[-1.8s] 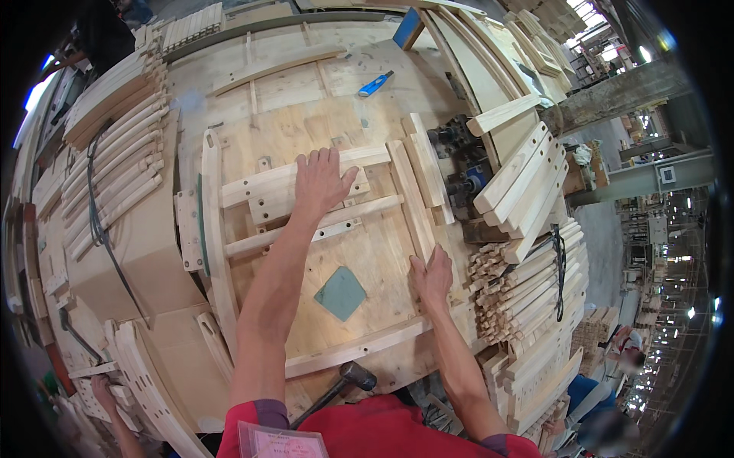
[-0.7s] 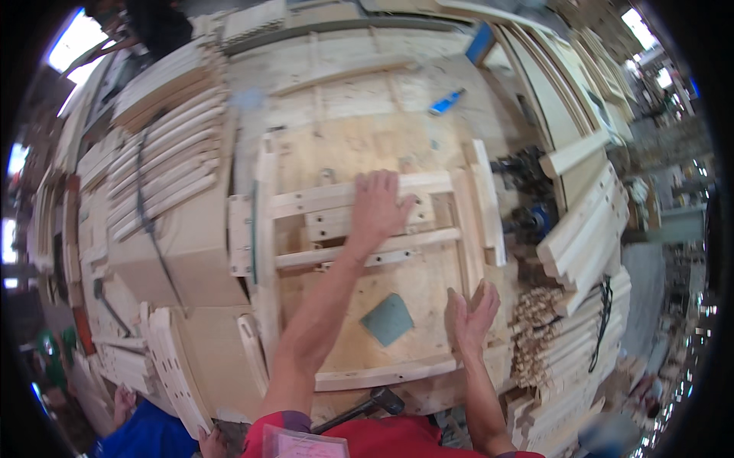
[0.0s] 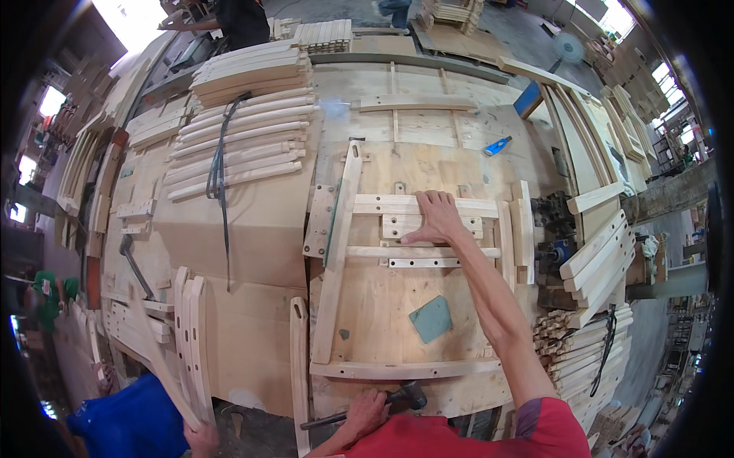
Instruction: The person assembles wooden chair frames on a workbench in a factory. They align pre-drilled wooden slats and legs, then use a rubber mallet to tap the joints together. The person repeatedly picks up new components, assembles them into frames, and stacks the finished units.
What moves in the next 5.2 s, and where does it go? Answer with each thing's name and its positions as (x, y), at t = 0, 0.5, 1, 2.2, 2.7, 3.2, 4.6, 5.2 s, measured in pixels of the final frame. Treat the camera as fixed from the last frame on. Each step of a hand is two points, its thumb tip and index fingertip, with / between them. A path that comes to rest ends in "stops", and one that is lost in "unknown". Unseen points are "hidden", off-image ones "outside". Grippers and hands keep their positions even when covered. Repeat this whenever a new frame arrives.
black rubber mallet: (384, 404) (355, 332) (254, 121) (385, 391) (381, 401) stops
assembled wooden chair frame: (419, 240) (423, 239) (426, 241) (424, 238) (410, 226) (422, 278) (592, 129) (592, 129)
left hand: (394, 407)/(386, 400) (369, 355)/(363, 344) (306, 147)/(308, 149) (378, 403)/(375, 412) (322, 314)/(301, 306) (356, 289)/(343, 276) (288, 374)/(261, 367) (303, 397)/(296, 391)
right hand: (405, 241)/(418, 193) (404, 241)/(418, 193) (406, 242)/(422, 196) (480, 292)/(512, 275) (491, 314)/(499, 298) (524, 338)/(537, 329) (623, 212)/(618, 218) (601, 261)/(596, 268)

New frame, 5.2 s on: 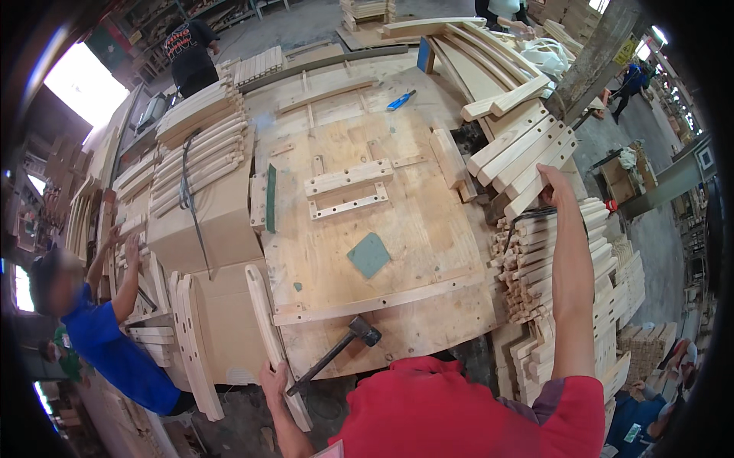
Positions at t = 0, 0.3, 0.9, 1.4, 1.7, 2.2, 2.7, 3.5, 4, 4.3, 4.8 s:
long curved slotted chair leg: (272, 341) (246, 337) (287, 229) (286, 204) (295, 210) (292, 220) (320, 252) (278, 205) stops
short slotted chair leg: (541, 183) (526, 181) (555, 169) (451, 195) (453, 198) (446, 189) stops
narrow rounded wooden rail: hidden hidden hidden hidden hidden hidden (458, 229) (358, 192) (353, 200) (353, 197) (346, 196)
left hand: (283, 360)/(278, 358) (249, 356)/(251, 352) (292, 239)/(279, 218) (295, 235)/(282, 220) (293, 245)/(278, 232) (286, 250)/(267, 237) (401, 285)/(390, 246) (294, 262)/(278, 241) (292, 267)/(275, 245) (292, 268)/(276, 244) (296, 271)/(280, 248)
right hand: (536, 162)/(537, 171) (519, 169)/(516, 176) (532, 179)/(536, 175) (443, 211)/(462, 208) (449, 222)/(467, 214) (517, 262)/(514, 257) (441, 256)/(449, 220) (352, 206)/(346, 198) (334, 214)/(331, 209) (314, 218)/(315, 211) (311, 223)/(306, 213)

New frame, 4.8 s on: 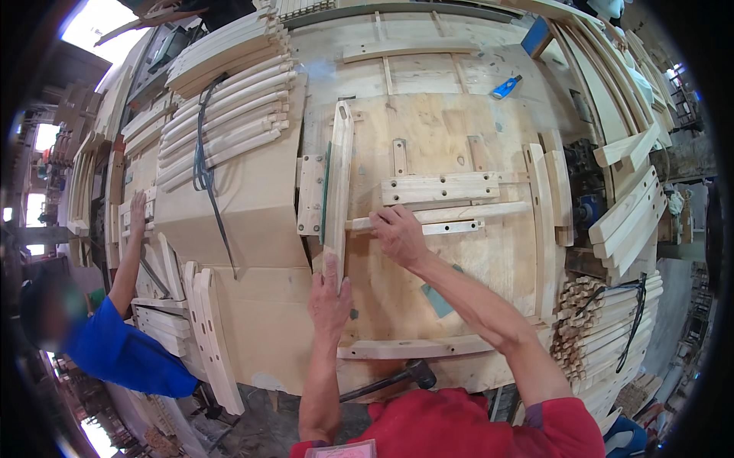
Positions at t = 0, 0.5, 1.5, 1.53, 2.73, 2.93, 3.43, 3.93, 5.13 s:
wide curved wooden slat: (411, 49) (411, 49) (448, 150) (445, 150) (451, 160) (446, 160) (445, 163) stops
left hand: (348, 283)/(331, 255) (344, 292)/(327, 266) (350, 283)/(334, 256) (349, 284)/(333, 256) (457, 162)/(446, 147) (455, 162)/(443, 155) (455, 162)/(442, 154) (459, 152)/(439, 152) (456, 151)/(441, 156)
right hand: (377, 230)/(372, 216) (389, 107)/(394, 77) (454, 162)/(442, 141) (450, 162)/(438, 141) (531, 272)/(557, 262) (530, 273)/(551, 263) (532, 276)/(550, 266) (531, 277)/(550, 267) (524, 278)/(542, 265)

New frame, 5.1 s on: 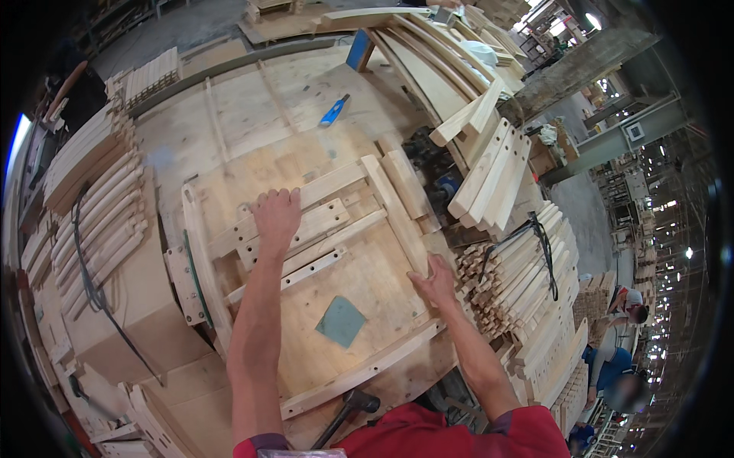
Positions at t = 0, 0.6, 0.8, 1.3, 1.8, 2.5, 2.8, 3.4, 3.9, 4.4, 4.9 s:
short slotted chair leg: (400, 223) (417, 228) (407, 226) (404, 227) (402, 225) (402, 224) (397, 226) (398, 232) (393, 227) stops
wide curved wooden slat: (291, 205) (296, 202) (289, 202) (302, 202) (290, 206) (290, 206) (290, 206) (290, 206) (287, 208) (274, 216) (283, 207)
left hand: (302, 189)/(290, 199) (303, 204)/(284, 196) (293, 212)/(272, 203) (305, 207)/(280, 198) (378, 227)/(370, 209) (383, 226)/(371, 214) (380, 229)/(369, 218) (362, 226)/(347, 200) (293, 207)/(276, 202) (285, 224)/(266, 214) (346, 421)/(335, 413)
right hand: (414, 274)/(426, 255) (418, 281)/(436, 258) (417, 279)/(430, 258) (402, 261)/(423, 241) (401, 260)/(419, 243) (400, 261)/(419, 243) (397, 263)/(416, 243) (396, 266)/(416, 246) (394, 270)/(413, 251) (331, 254)/(342, 222) (261, 264)/(252, 205)

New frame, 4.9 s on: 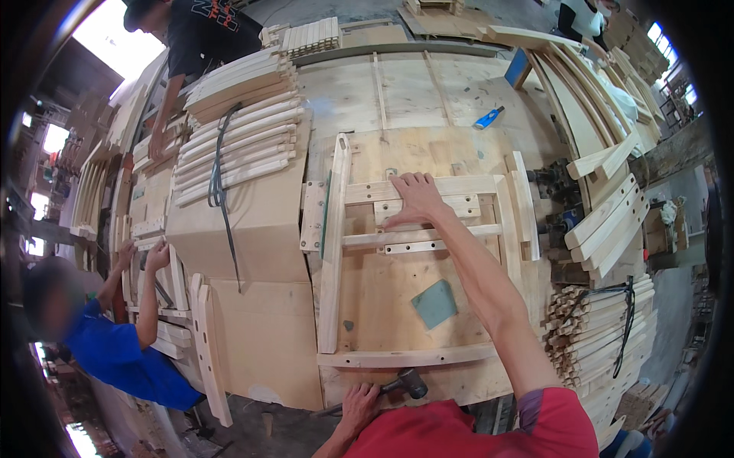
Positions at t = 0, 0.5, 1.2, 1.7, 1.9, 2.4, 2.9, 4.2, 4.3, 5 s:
black rubber mallet: (384, 389) (354, 336) (271, 136) (324, 168) (325, 174) (399, 385) (394, 388) stops
long curved slotted chair leg: (334, 240) (334, 240) (334, 240) (334, 240) (334, 240) (334, 240) (325, 235) (552, 22) (543, 30) (545, 38)
short slotted chair leg: (509, 238) (509, 238) (509, 238) (509, 238) (509, 238) (509, 238) (525, 247) (624, 143) (615, 136) (627, 161)
narrow rounded wooden rail: (422, 236) (422, 236) (422, 236) (422, 236) (422, 236) (422, 236) (427, 226) (604, 80) (596, 79) (594, 90)
wide curved wooden slat: (421, 188) (423, 191) (425, 193) (417, 198) (410, 190) (422, 186) (424, 170) (620, 80) (612, 80) (614, 91)
left hand: (382, 398)/(378, 386) (359, 360)/(356, 345) (301, 167)/(301, 162) (322, 183)/(307, 172) (326, 185)/(317, 178) (391, 398)/(389, 395) (342, 299)/(315, 288) (352, 335)/(331, 314) (337, 351)/(316, 335) (468, 300)/(472, 283)
right hand: (384, 228)/(394, 176) (389, 231)/(396, 178) (389, 232)/(398, 181) (380, 235)/(390, 181) (382, 232)/(389, 179) (481, 281)/(512, 257) (510, 299)/(524, 282) (611, 127)/(609, 134) (610, 122)/(609, 131) (559, 390)/(554, 383)

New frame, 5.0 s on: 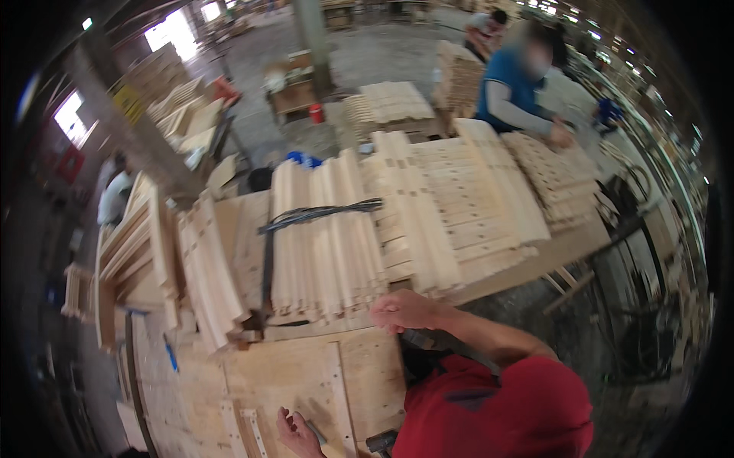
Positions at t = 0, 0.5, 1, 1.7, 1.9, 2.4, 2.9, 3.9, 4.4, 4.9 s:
bunch of long slotted chair legs: (502, 181) (509, 189) (503, 189) (515, 207) (521, 213) (517, 256) outside outside outside outside
long curved slotted chair leg: hidden (501, 189) (501, 186) (506, 210) (509, 217) (497, 267) outside outside outside outside
left hand: (295, 415)/(284, 409) (441, 344)/(431, 334) (517, 234)/(503, 241) (518, 254)/(503, 248) (533, 262)/(516, 256) (532, 337)/(508, 325) outside outside outside outside
right hand: (374, 324)/(374, 319) (528, 245)/(544, 237) (521, 228)/(525, 226) (529, 258)/(516, 249) (535, 267)/(524, 256) (538, 337)/(526, 313) (483, 452)/(453, 445) outside (325, 357)/(324, 350) (239, 287)/(242, 282)

